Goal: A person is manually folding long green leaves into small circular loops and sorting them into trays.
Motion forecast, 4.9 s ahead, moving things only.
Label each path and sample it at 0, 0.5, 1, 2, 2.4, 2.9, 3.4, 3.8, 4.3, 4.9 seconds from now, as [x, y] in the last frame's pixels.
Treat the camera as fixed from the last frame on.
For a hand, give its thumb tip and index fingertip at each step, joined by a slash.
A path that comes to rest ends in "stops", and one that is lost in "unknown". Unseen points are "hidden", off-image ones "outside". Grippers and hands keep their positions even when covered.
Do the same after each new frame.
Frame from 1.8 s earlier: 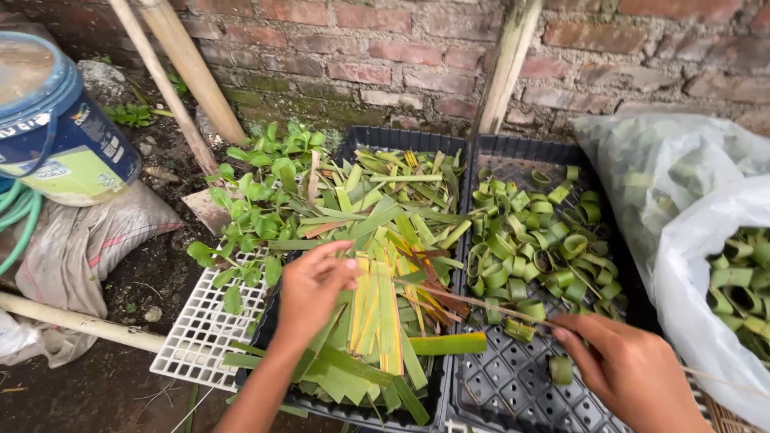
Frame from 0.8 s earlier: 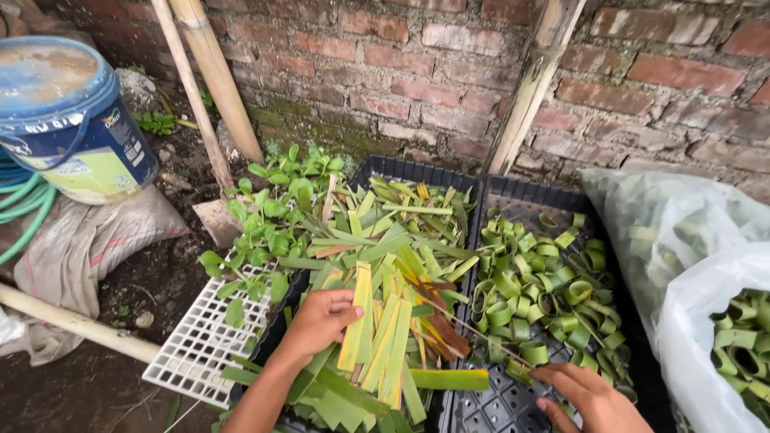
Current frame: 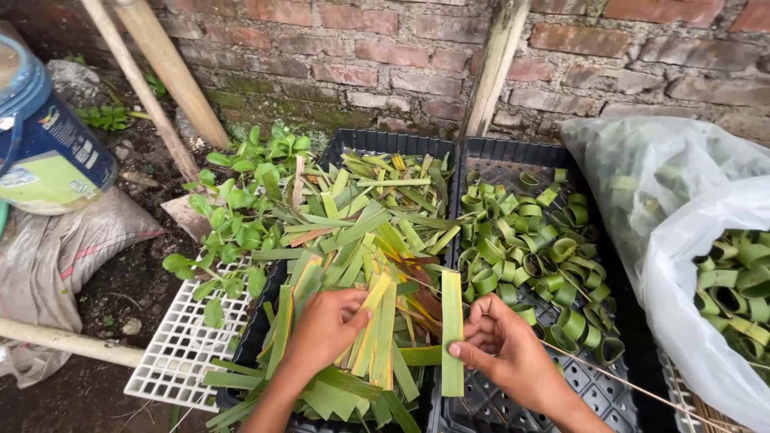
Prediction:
green leaf strip with yellow edge: [452, 333] [456, 275] [462, 298] [471, 292] [473, 305] [484, 305] [480, 301] [484, 286] [437, 256] [390, 244]
thin wooden stick: [565, 354] [588, 367] [577, 358] [600, 368] [600, 368] [600, 368] [600, 368] [600, 368] [600, 368] [552, 352]
left hand: [373, 313]/[373, 292] [457, 271]/[459, 272] [459, 283]/[464, 279] [467, 290]/[473, 276] [462, 292]/[479, 279] [462, 294]/[482, 289] [458, 289]/[475, 279] [477, 297]/[479, 286] [442, 273]/[449, 262] [398, 254]/[399, 241]
right hand: [450, 350]/[471, 333] [467, 320]/[453, 291] [468, 324]/[463, 313] [478, 307]/[476, 319] [479, 309]/[480, 322] [489, 308]/[490, 324] [487, 311]/[481, 319] [494, 304]/[483, 302] [482, 299]/[479, 286] [412, 275]/[416, 284]

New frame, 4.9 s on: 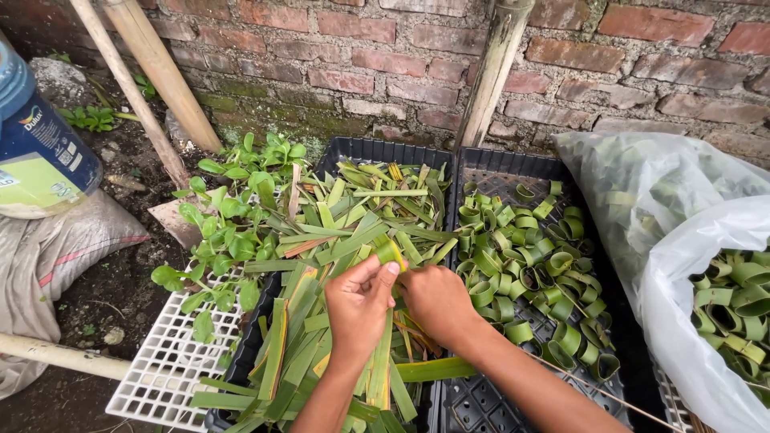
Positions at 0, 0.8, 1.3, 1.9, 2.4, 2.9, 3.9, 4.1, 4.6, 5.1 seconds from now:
green leaf strip with yellow edge: [390, 255] [453, 297] [453, 299] [464, 309] [465, 307] [473, 303] [461, 301] [465, 306] [472, 303] [471, 318]
thin wooden stick: [553, 367] [608, 354] [599, 356] [599, 374] [601, 387] [608, 394] [615, 357] stops
left hand: [398, 266]/[398, 253] [457, 309]/[462, 309] [459, 314]/[459, 298] [460, 316]/[466, 304] [458, 313]/[468, 302] [464, 308]/[472, 299] [461, 313]/[471, 306] [462, 316]/[475, 308] [464, 313]/[468, 314] [466, 321]/[475, 325]
right hand: [410, 285]/[414, 294] [481, 316]/[475, 303] [475, 320]/[472, 310] [472, 324]/[479, 331] [473, 322]/[474, 325] [478, 317]/[478, 321] [478, 316]/[474, 309] [476, 321]/[475, 321] [474, 318]/[473, 320] [472, 327]/[476, 336]

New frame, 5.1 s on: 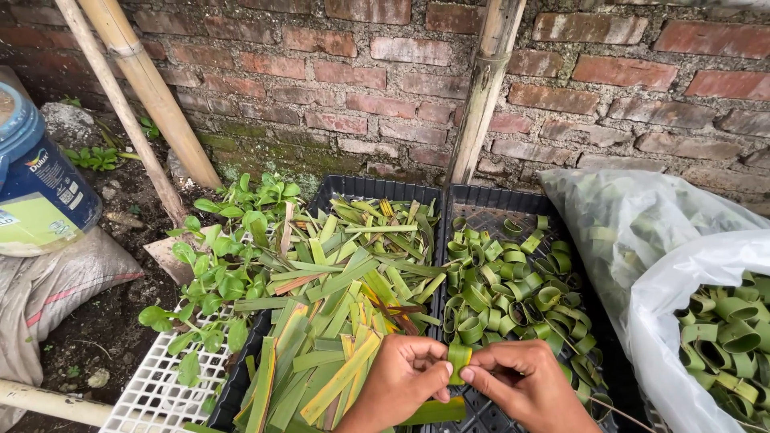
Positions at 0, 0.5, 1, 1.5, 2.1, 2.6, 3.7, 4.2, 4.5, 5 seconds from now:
green leaf strip with yellow edge: [458, 362] [457, 365] [457, 352] [452, 348] [433, 323] [470, 383] [476, 369] hidden hidden hidden
thin wooden stick: [605, 405] [603, 405] [603, 407] [600, 415] hidden hidden hidden hidden [609, 427] [582, 422]
left hand: [455, 365]/[463, 369] [457, 368]/[463, 373] [449, 358]/[457, 352] [457, 364]/[459, 369] [433, 337]/[437, 336] [479, 403]/[479, 379] [473, 377]/[479, 368] [547, 413]/[558, 390] unknown
right hand: [459, 372]/[464, 381] [457, 375]/[461, 384] [465, 365]/[464, 368] [463, 371]/[462, 366] [445, 372]/[436, 348] [501, 412]/[514, 425] [536, 413]/[556, 421] [536, 429]/[538, 428] [469, 385]/[440, 371] [454, 371]/[439, 352]

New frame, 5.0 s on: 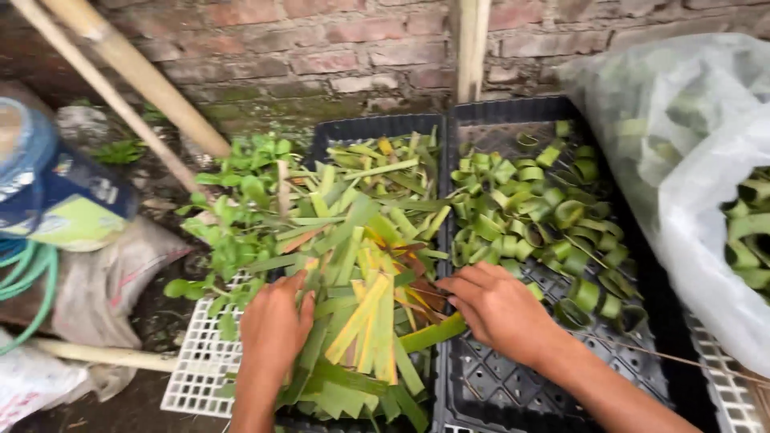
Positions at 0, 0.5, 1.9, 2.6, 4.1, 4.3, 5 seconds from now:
thin wooden stick: [590, 337] [586, 344] [675, 355] stops
green leaf strip with orange tip: [306, 292] [298, 279] [413, 266] [452, 262] [491, 285] [485, 289] [484, 265]
left hand: [313, 300]/[317, 282] [292, 276]/[294, 275] [407, 228]/[399, 207] [447, 251]/[456, 226] [479, 285]/[491, 272] [474, 279]/[486, 272] [470, 277]/[475, 272]
right hand: [457, 302]/[441, 285] [456, 309]/[447, 289] [450, 305]/[440, 278] [464, 291]/[460, 293] [489, 285]/[502, 307] [487, 283]/[509, 304] [489, 279]/[476, 278]

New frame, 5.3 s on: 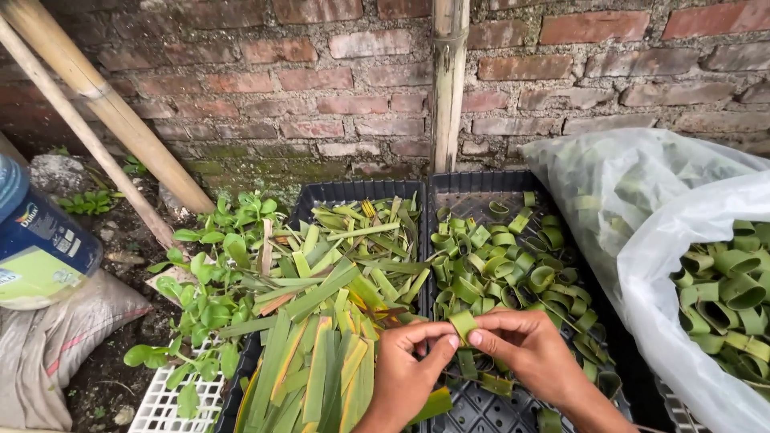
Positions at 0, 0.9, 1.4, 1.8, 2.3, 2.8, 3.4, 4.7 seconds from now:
thin wooden stick: [647, 428] [647, 428] [647, 428] [647, 428] [647, 428] [647, 428] outside [586, 382]
green leaf strip with orange tip: [463, 326] [461, 333] [461, 329] [462, 327] [461, 322] [454, 318] [408, 297] [436, 322]
left hand: [455, 339]/[463, 328] [451, 345]/[456, 349] [425, 325]/[428, 318] [458, 341]/[462, 331] [461, 335]/[464, 328] [461, 334]/[467, 335] [414, 309]/[420, 299] [440, 333]/[449, 336]
right hand: [468, 339]/[455, 328] [462, 343]/[455, 345] [466, 342]/[460, 347] [467, 342]/[458, 329] [463, 339]/[462, 333] [459, 341]/[457, 342] [434, 393]/[432, 382] [459, 340]/[456, 338]

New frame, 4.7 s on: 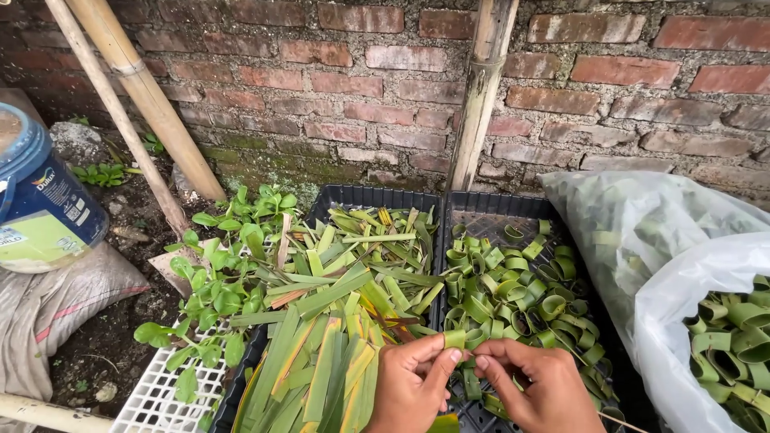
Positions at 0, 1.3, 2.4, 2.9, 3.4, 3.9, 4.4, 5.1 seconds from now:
thin wooden stick: [611, 419] outside [615, 421] [615, 418] [622, 429] [626, 428] [622, 432] outside
green leaf strip with orange tip: [455, 340] [466, 344] [474, 351] [475, 378] [473, 376] [476, 375] [461, 359] [450, 347]
left hand: [458, 352]/[466, 356] [464, 361]/[471, 343] [469, 367]/[471, 363] [467, 381]/[476, 384] [466, 375]/[472, 384] [466, 374]/[474, 376] [463, 376]/[470, 375] [448, 356]/[449, 350]
right hand: [477, 361]/[473, 359] [476, 364]/[472, 354] [478, 367]/[478, 373] [476, 384]/[487, 400] [478, 387]/[483, 394] [481, 384]/[485, 389] [480, 382]/[477, 377] [477, 386]/[463, 365]

